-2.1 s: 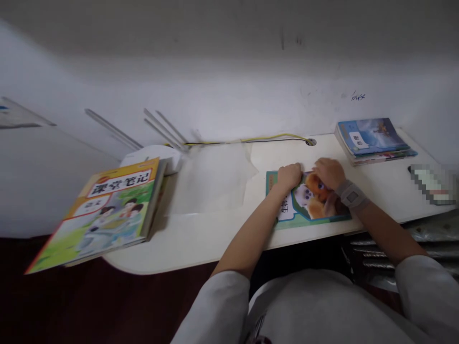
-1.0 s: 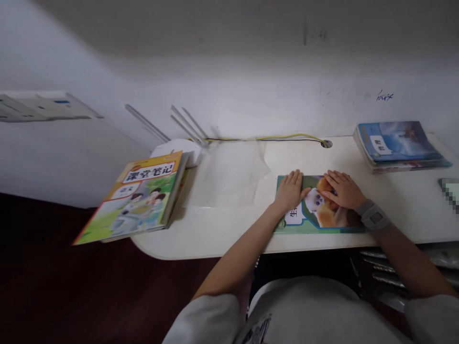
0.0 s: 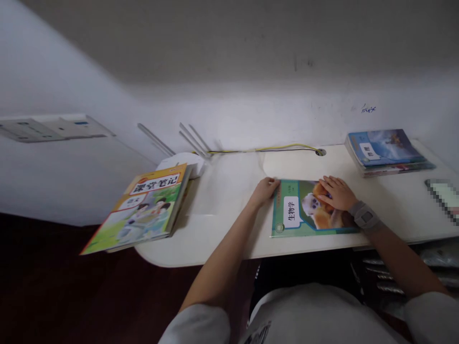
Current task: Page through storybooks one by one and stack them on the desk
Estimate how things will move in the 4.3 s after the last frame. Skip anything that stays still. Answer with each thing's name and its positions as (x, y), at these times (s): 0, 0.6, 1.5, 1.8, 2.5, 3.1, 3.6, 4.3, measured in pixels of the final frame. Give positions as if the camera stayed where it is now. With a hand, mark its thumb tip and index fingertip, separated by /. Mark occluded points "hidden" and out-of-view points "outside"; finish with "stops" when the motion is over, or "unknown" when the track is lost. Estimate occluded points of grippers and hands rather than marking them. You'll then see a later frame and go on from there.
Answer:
green biology textbook with monkeys: (314, 206) (316, 211) (327, 202) (374, 147) (377, 149) stops
clear plastic book cover: (228, 184) (228, 184) (228, 184) (228, 184) (228, 184) (230, 184) (228, 193) (242, 210)
left hand: (283, 182)/(280, 187) (276, 195)/(274, 197) (293, 186)/(291, 184) (334, 145)/(332, 146) unknown
right hand: (319, 197)/(319, 181) (322, 199)/(321, 184) (362, 191)/(361, 177) (378, 199)/(373, 195) (373, 199)/(368, 196) (374, 204)/(373, 200) (375, 204)/(374, 199) (320, 211)/(316, 196)

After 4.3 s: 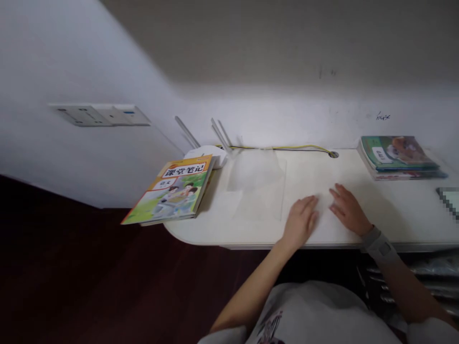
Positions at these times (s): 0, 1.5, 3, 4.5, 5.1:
yellow Chinese class notes book: (172, 189) (165, 193) (283, 198) (299, 197) (303, 198)
clear plastic book cover: (269, 193) (280, 200) stops
left hand: (316, 215)/(319, 201) (190, 176)/(185, 174) (264, 201)/(258, 196) unknown
right hand: (332, 206)/(329, 193) (310, 229)/(307, 213) (313, 224)/(307, 210) (348, 213)/(346, 202) (348, 214)/(345, 204)

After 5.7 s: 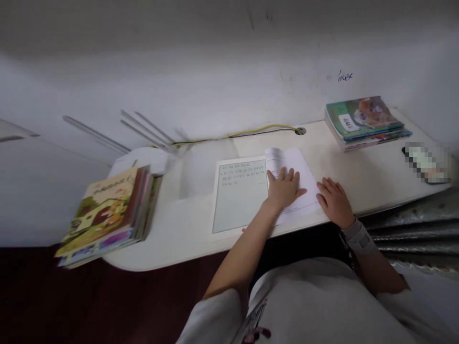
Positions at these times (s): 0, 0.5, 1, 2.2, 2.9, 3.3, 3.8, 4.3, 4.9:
yellow Chinese class notes book: (267, 191) (268, 191) (269, 192) (276, 189) (278, 187) (282, 185) (284, 186) (282, 186) (303, 180)
clear plastic book cover: (237, 199) (237, 199) (237, 199) (237, 199) (237, 199) (237, 199) (237, 199) (238, 200) (251, 200)
left hand: (306, 189)/(300, 174) (310, 192)/(305, 176) (303, 198)/(294, 173) unknown
right hand: (319, 195)/(317, 184) (319, 196)/(317, 185) (320, 196)/(319, 182) (319, 197)/(317, 182) (321, 197)/(317, 183) (322, 197)/(319, 182) (321, 195)/(319, 182) (282, 218)/(280, 200) (316, 158)/(306, 146)

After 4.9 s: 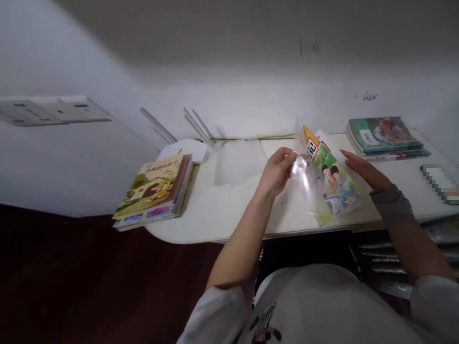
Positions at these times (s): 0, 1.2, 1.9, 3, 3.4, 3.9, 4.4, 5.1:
yellow Chinese class notes book: (330, 179) (334, 184) (330, 183) (319, 187) (320, 189) (323, 188) (320, 189) (318, 190)
clear plastic book cover: (307, 177) (290, 185) (282, 188) (271, 193) (271, 193) (275, 191) (273, 192) (269, 194)
left hand: (300, 153)/(293, 157) (318, 195)/(303, 179) (294, 188)/(288, 174) (280, 192)/(277, 176) (291, 192)/(282, 177) (295, 189)/(282, 174) (288, 189)/(281, 173) (321, 228)/(320, 202)
right hand: (343, 161)/(332, 151) (353, 183)/(350, 180) (304, 193)/(301, 174) (290, 180)/(293, 164) (295, 184)/(299, 172) (299, 185)/(301, 173) (297, 178)/(298, 165) (301, 178)/(299, 166)

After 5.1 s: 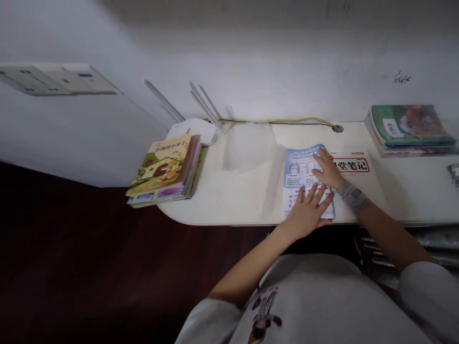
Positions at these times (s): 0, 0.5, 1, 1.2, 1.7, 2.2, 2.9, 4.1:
left hand: (331, 222)/(332, 196) (324, 221)/(324, 197) (342, 220)/(345, 198) (340, 220)/(342, 199) (320, 218)/(329, 205) (314, 219)/(323, 206) (339, 205)/(329, 181) (280, 178)/(266, 158)
right hand: (313, 168)/(310, 155) (310, 173)/(306, 161) (324, 175)/(318, 162) (322, 173)/(318, 158) (314, 174)/(312, 160) (315, 170)/(314, 157) (319, 163)/(318, 152) (309, 200)/(314, 176)

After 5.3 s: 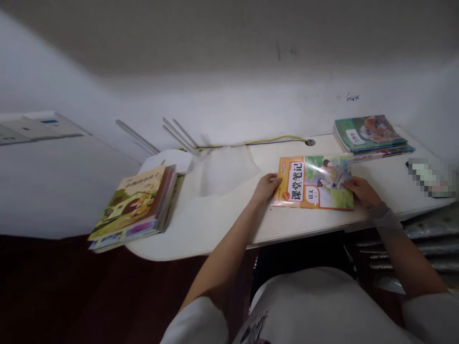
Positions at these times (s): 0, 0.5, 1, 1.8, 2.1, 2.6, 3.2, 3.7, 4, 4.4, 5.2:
yellow Chinese class notes book: (313, 183) (313, 181) (314, 184) (303, 195) (306, 195) (304, 193) (305, 188) (305, 191) stops
clear plastic book cover: (313, 180) (314, 178) (315, 179) (302, 188) (304, 189) (303, 188) (305, 185) (305, 189) stops
left hand: (284, 179)/(280, 178) (283, 154)/(280, 156) (284, 160)/(283, 155) (268, 170)/(268, 161) (271, 173)/(264, 161) (270, 170)/(269, 161) (308, 187)/(300, 173) (307, 194)/(300, 180) (288, 191)/(279, 180) (286, 185)/(278, 175) (268, 173)/(269, 174)
right hand: (342, 182)/(342, 183) (343, 156)/(342, 153) (341, 156)/(338, 153) (329, 163)/(323, 155) (327, 164)/(329, 160) (327, 161)/(329, 163) (334, 163)/(328, 158) (307, 183)/(305, 174) (327, 183)/(328, 173) (318, 177)/(319, 167) (328, 162)/(327, 162)

